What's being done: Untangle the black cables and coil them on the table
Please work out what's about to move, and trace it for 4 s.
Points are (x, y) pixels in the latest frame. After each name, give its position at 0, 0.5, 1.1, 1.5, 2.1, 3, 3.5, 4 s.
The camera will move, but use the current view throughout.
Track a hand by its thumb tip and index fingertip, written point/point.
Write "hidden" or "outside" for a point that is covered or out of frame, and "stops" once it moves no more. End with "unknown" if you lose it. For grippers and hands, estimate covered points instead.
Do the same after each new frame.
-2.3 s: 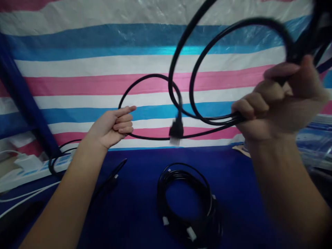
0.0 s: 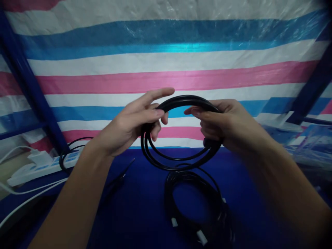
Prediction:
black HDMI cable: (182, 133) (181, 146) (179, 146) (181, 142) (180, 149) (191, 195) (191, 198) (191, 198)
left hand: (161, 117)/(173, 98) (170, 137)/(176, 135) (175, 143)/(172, 139) (173, 124)/(166, 137) (182, 142)/(176, 144) (183, 173)/(175, 170) (174, 163)/(166, 166) (106, 167)/(99, 156)
right hand: (191, 113)/(187, 117) (180, 134)/(178, 136) (183, 140)/(183, 144) (185, 132)/(184, 130) (187, 141)/(190, 147) (196, 170)/(200, 177) (201, 164)/(202, 172) unknown

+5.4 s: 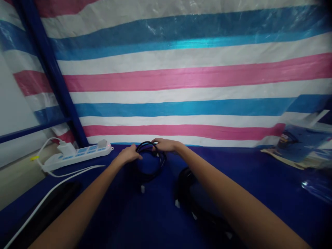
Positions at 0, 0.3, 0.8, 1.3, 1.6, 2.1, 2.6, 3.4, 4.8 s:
black HDMI cable: (148, 161) (151, 163) (161, 143) (172, 149) (187, 140) (197, 145) (200, 144) (196, 145) (189, 144)
left hand: (140, 156)/(137, 151) (145, 152)/(144, 152) (159, 130)/(161, 130) (169, 140)/(165, 140) (185, 120)/(180, 130) (186, 133)/(186, 137) (187, 139)/(188, 140) (185, 140)/(178, 132) (178, 134)/(176, 140)
right hand: (152, 150)/(149, 144) (151, 154)/(152, 142) (165, 132)/(167, 137) (177, 141)/(180, 146) (194, 135)/(192, 138) (207, 139)/(204, 140) (210, 138)/(207, 140) (204, 138)/(198, 140) (198, 142)/(198, 144)

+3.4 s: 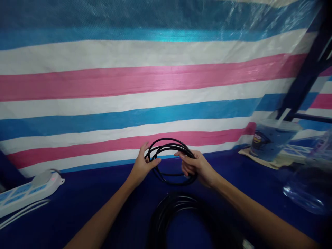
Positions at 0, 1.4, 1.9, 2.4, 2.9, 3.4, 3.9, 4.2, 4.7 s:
black HDMI cable: (172, 162) (164, 161) (170, 158) (173, 159) (172, 160) (169, 167) (169, 166) (171, 157) (189, 223)
left hand: (159, 157)/(152, 146) (150, 149)/(148, 158) (161, 159)/(155, 165) (161, 155)/(160, 163) (170, 159)/(166, 144) (173, 147)/(167, 165) (163, 148)/(161, 160) (167, 128)/(159, 146) (173, 198)/(166, 198)
right hand: (179, 155)/(174, 156) (173, 159)/(175, 159) (180, 154)/(185, 161) (183, 152)/(182, 152) (184, 154)/(181, 153) (176, 156)/(172, 155) (177, 154)/(177, 162) (182, 144)/(186, 151) (205, 201)/(200, 196)

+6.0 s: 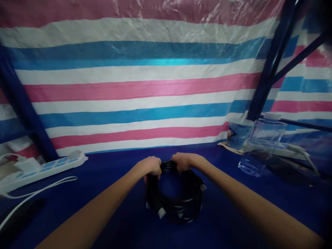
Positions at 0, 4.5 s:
bundle of coiled black cables: (174, 194) (170, 172)
left hand: (160, 180)/(157, 179) (144, 191)/(155, 189)
right hand: (180, 173)/(175, 169) (165, 191)/(164, 189)

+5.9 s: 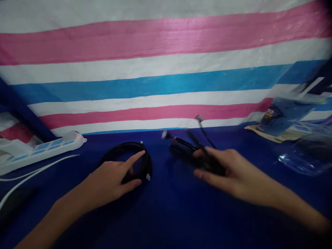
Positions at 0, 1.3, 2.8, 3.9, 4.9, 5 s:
black HDMI cable: hidden (110, 144) hidden (137, 150) (156, 138) (159, 129)
black HDMI cable: (127, 163) (101, 140) hidden (121, 154) (114, 145) (112, 140)
bundle of coiled black cables: (197, 154) (195, 166) stops
left hand: (139, 178)/(144, 154) (104, 113)/(108, 123) unknown
right hand: (196, 174)/(196, 168) (175, 148)/(176, 151) unknown

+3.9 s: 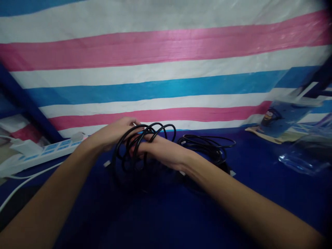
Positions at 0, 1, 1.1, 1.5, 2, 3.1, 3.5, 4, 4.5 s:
black HDMI cable: (148, 149) (165, 138) (168, 129) (186, 114) (204, 117) hidden hidden hidden (195, 157)
black HDMI cable: (130, 154) (125, 145) (123, 140) (112, 137) (124, 142) (137, 132) (126, 131) (121, 137) (147, 175)
right hand: (135, 150)/(130, 149) (159, 118)/(162, 125) (167, 109)/(171, 113) (199, 87)/(194, 91) (214, 85)/(211, 87) unknown

